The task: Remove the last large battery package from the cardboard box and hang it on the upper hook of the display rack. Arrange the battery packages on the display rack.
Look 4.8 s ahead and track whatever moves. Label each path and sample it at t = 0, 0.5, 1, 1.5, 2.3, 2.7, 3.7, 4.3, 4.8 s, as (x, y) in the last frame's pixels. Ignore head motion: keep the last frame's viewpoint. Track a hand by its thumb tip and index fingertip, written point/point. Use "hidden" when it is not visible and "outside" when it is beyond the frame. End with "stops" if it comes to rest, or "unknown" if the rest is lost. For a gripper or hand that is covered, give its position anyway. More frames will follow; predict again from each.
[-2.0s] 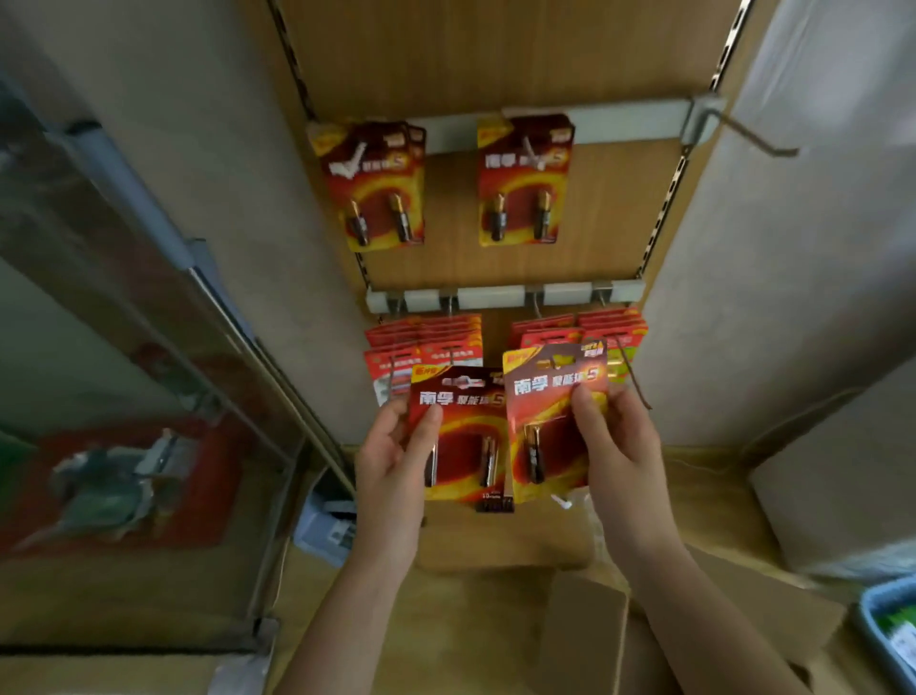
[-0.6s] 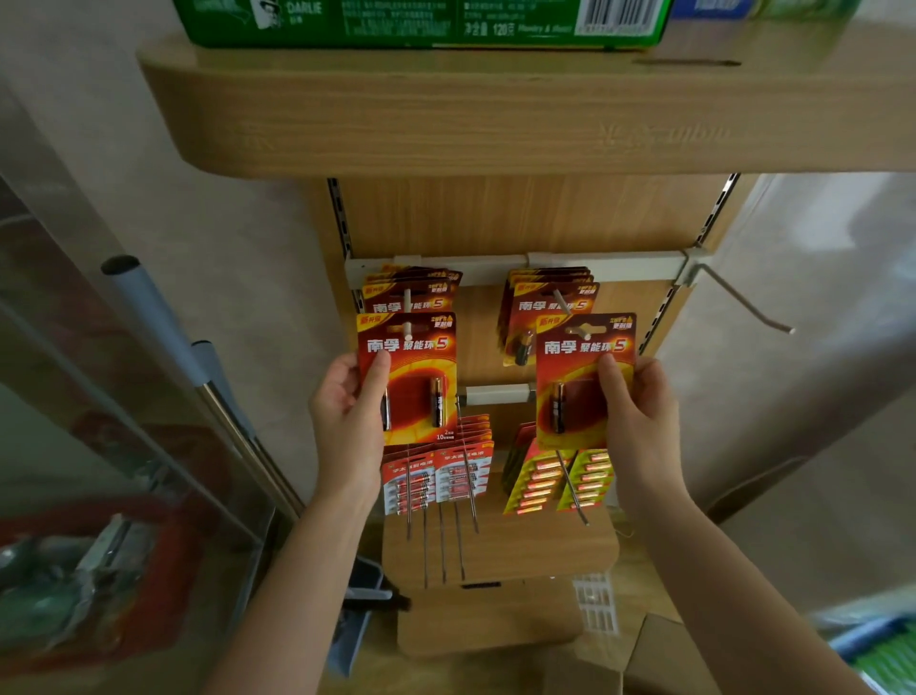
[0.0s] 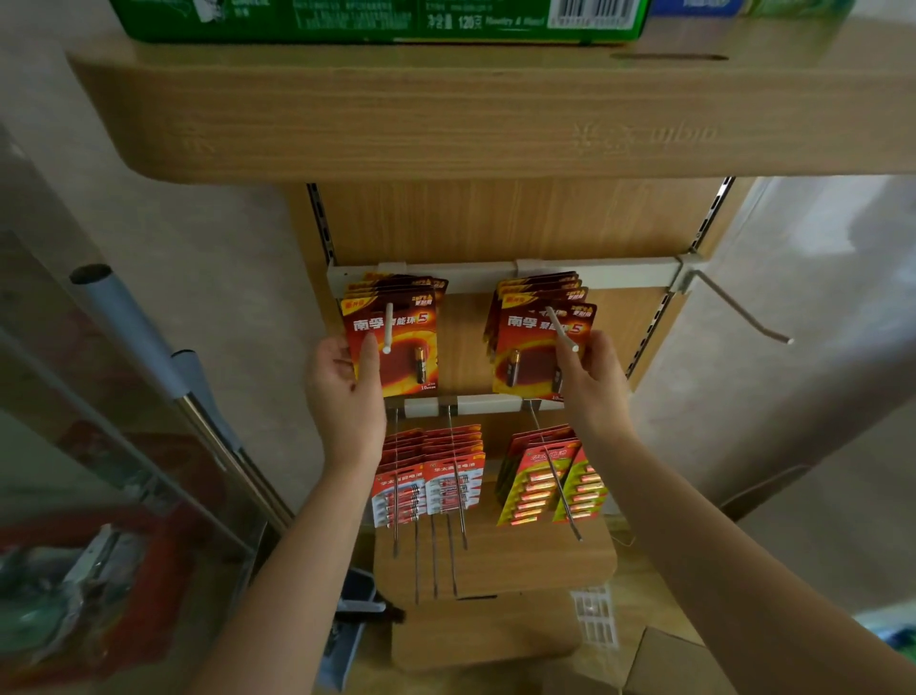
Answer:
left hand: (367, 333)/(358, 332) (505, 369)/(489, 332) (503, 298)/(499, 282) (492, 339)/(506, 323) (332, 287)/(357, 282) (334, 286)/(370, 280) (326, 448)/(335, 430) (362, 454)/(381, 461) (364, 442)/(380, 444)
right hand: (561, 330)/(564, 326) (600, 322)/(594, 294) (603, 284)/(552, 279) (622, 288)/(609, 257) (450, 273)/(437, 279) (455, 269)/(444, 272) (437, 467)/(427, 428) (433, 440)/(424, 433) (407, 433)/(407, 431)

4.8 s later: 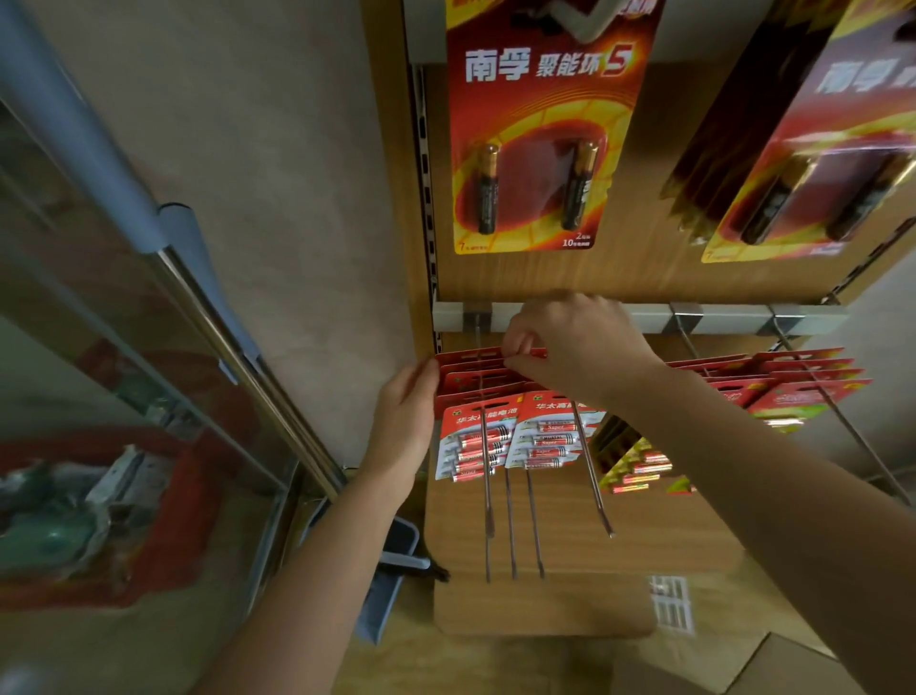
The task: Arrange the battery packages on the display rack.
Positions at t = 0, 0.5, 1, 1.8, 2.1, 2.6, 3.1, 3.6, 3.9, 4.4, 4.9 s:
bunch of red and white battery packs: (475, 420) (474, 420) (475, 423) (475, 421) (477, 421) (506, 424) stops
bunch of red and green battery packs: (644, 459) (644, 459) (644, 459) (644, 459) (644, 459) (644, 459) (644, 459) (713, 435) (698, 434) (690, 433) (691, 431)
bunch of red and green battery packs: (801, 394) (801, 394) (801, 394) (801, 394) (801, 394) (801, 394) (801, 394) (799, 436) (809, 435) stops
left hand: (434, 358)/(456, 365) (440, 372)/(441, 364) (433, 366)/(440, 358) (457, 422)/(451, 410) (441, 418)/(442, 410) (530, 358)/(524, 336) (566, 375)/(561, 339) (726, 376)/(720, 342) (718, 382)/(702, 373) (699, 384)/(682, 387) (694, 382)/(681, 382)
right hand: (504, 347)/(501, 346) (482, 351)/(487, 348) (499, 343)/(501, 342) (513, 411)/(511, 392) (547, 378)/(540, 371) (619, 334)/(600, 330) (661, 367)/(623, 362) (883, 384)/(842, 360) (842, 380)/(811, 360) (762, 357)/(736, 359) (798, 349)/(770, 354)

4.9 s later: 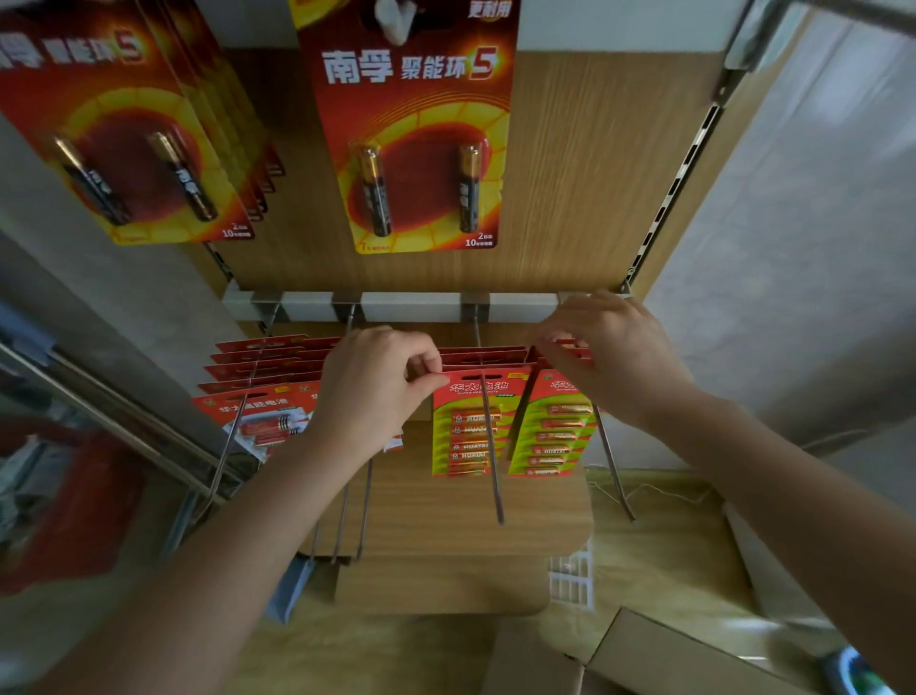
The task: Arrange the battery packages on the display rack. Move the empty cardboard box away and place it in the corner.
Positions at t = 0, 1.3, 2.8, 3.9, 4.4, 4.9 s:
open cardboard box: (644, 663) (644, 663) (644, 663) outside outside outside
left hand: (452, 371)/(442, 371) (567, 362)/(559, 325) unknown
right hand: (546, 337)/(532, 342) (603, 371)/(591, 349) unknown

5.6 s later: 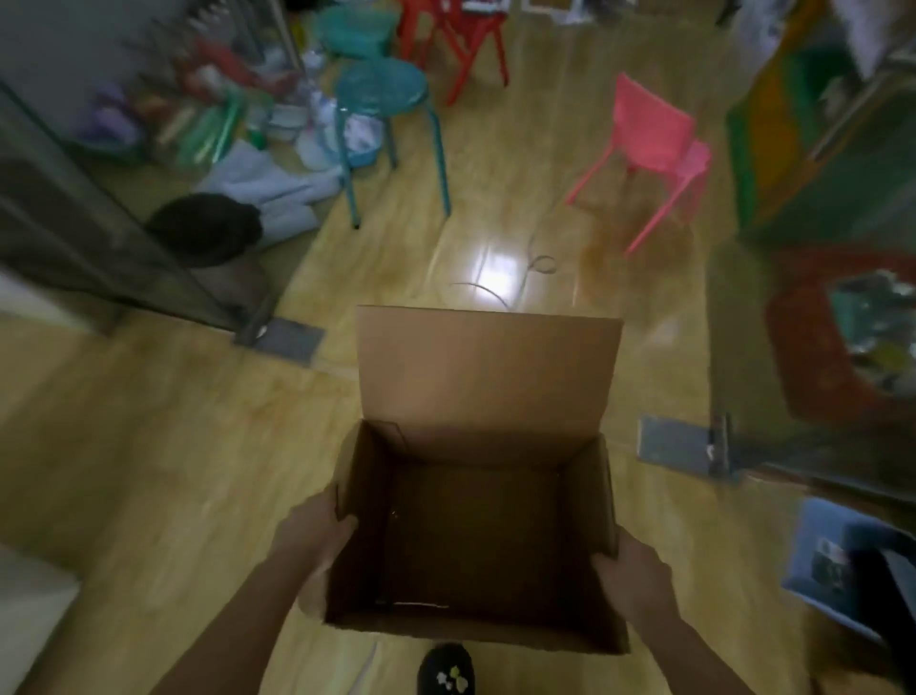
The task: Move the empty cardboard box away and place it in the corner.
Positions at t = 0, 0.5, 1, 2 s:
open cardboard box: (479, 504) (262, 429) (57, 403) outside
left hand: (353, 506)/(343, 488) (143, 512)/(130, 515) outside outside
right hand: (597, 550)/(595, 526) (354, 376)/(357, 372) (134, 330)/(147, 330) outside

